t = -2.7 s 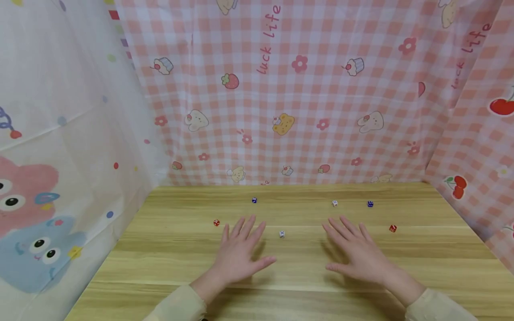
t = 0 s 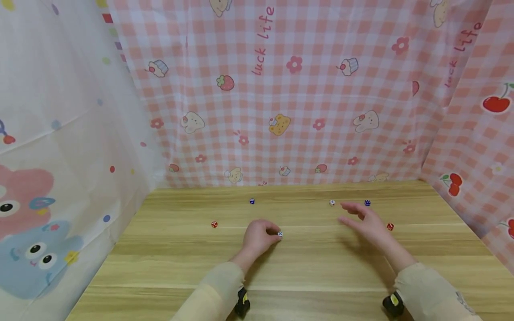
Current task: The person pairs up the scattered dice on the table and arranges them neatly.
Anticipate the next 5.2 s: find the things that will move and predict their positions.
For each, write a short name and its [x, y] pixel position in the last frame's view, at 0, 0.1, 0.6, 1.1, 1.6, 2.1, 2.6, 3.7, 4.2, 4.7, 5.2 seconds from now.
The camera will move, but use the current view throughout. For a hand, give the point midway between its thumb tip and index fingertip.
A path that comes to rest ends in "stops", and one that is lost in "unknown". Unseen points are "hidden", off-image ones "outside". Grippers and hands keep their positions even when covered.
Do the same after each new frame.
white die: [279, 235] [280, 234] [282, 243] [284, 255] [286, 267] [287, 274] [288, 278] stops
left hand: [278, 231] [278, 232] [280, 241] [282, 253] [285, 263] [285, 271] [287, 275] stops
right hand: [336, 208] [336, 207] [336, 203] [336, 202] [334, 200] [330, 200] [328, 201] [327, 201] [327, 201] [327, 203] [327, 209]

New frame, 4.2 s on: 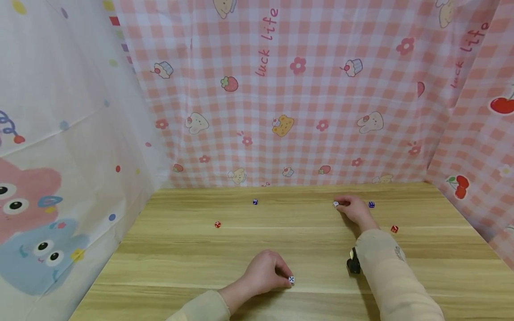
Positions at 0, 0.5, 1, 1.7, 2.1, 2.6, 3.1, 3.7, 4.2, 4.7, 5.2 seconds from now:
white die: [336, 204] [335, 206] [334, 211] [329, 223] [325, 236] [317, 248] [310, 261] [301, 277] [299, 281] stops
left hand: [290, 276] [290, 277] [290, 277] [290, 277] [291, 277] [291, 276] [291, 276] [291, 276] [287, 274] [260, 254] [230, 228]
right hand: [331, 202] [330, 204] [330, 210] [325, 222] [320, 234] [313, 246] [306, 258] [299, 273] [295, 277] stops

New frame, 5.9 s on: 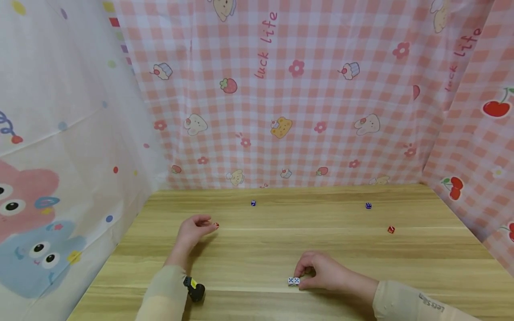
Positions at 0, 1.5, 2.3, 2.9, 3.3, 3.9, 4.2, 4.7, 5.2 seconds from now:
red die: [216, 226] [220, 227] [240, 230] [254, 234] [265, 238] [275, 244] [279, 247] [286, 251] [289, 257]
left hand: [214, 219] [222, 225] [241, 228] [254, 232] [264, 237] [274, 242] [278, 245] [284, 250] [287, 254]
right hand: [294, 278] [294, 278] [294, 278] [294, 278] [295, 278] [295, 275] [300, 272] [314, 261] [335, 253]

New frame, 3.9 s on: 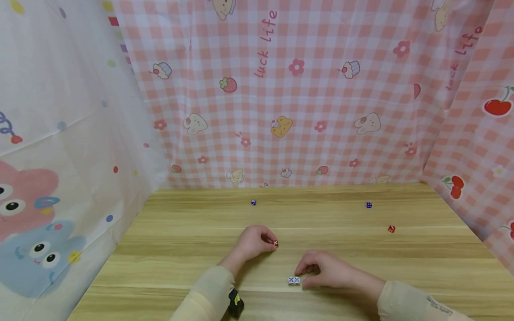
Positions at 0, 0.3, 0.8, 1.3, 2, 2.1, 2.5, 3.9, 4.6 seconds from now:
red die: [275, 243] [279, 246] [286, 251] [289, 256] stops
left hand: [274, 242] [278, 244] [284, 249] [288, 254] stops
right hand: [296, 275] [300, 272] [314, 261] [336, 253] [366, 240] [371, 239] [387, 230] [385, 222] [384, 225]

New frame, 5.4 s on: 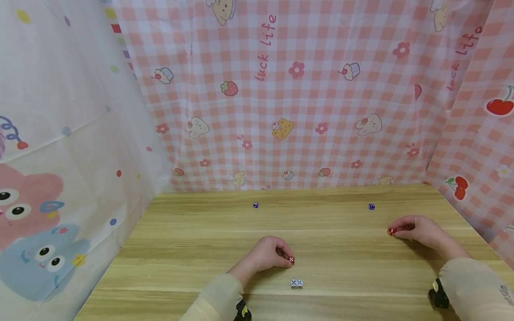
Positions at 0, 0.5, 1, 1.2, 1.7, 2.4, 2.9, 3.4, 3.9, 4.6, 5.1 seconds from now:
red die: [391, 232] [380, 233] [367, 235] [362, 236] [349, 239] [333, 245] [321, 251] [308, 255] [300, 259] stops
left hand: [289, 259] [289, 258] [289, 258] [289, 258] [289, 258] [289, 258] [290, 258] [290, 258] [290, 258] [289, 257] [283, 249]
right hand: [384, 229] [373, 231] [360, 233] [355, 234] [344, 237] [330, 242] [317, 248] [305, 252] [298, 255] stops

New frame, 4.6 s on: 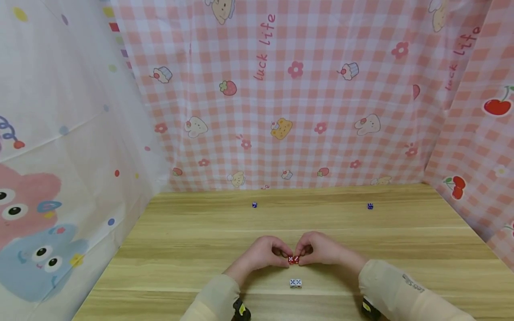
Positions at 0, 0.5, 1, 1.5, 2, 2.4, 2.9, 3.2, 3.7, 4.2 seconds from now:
blue die: [255, 205] [255, 205] [255, 205] [255, 205] [255, 205] [255, 205] [256, 205] [257, 208] [262, 214] [268, 220]
left hand: [288, 256] [282, 248] [265, 230] [253, 213] [254, 206] [255, 202] [258, 204] [258, 207] [263, 213] [268, 220]

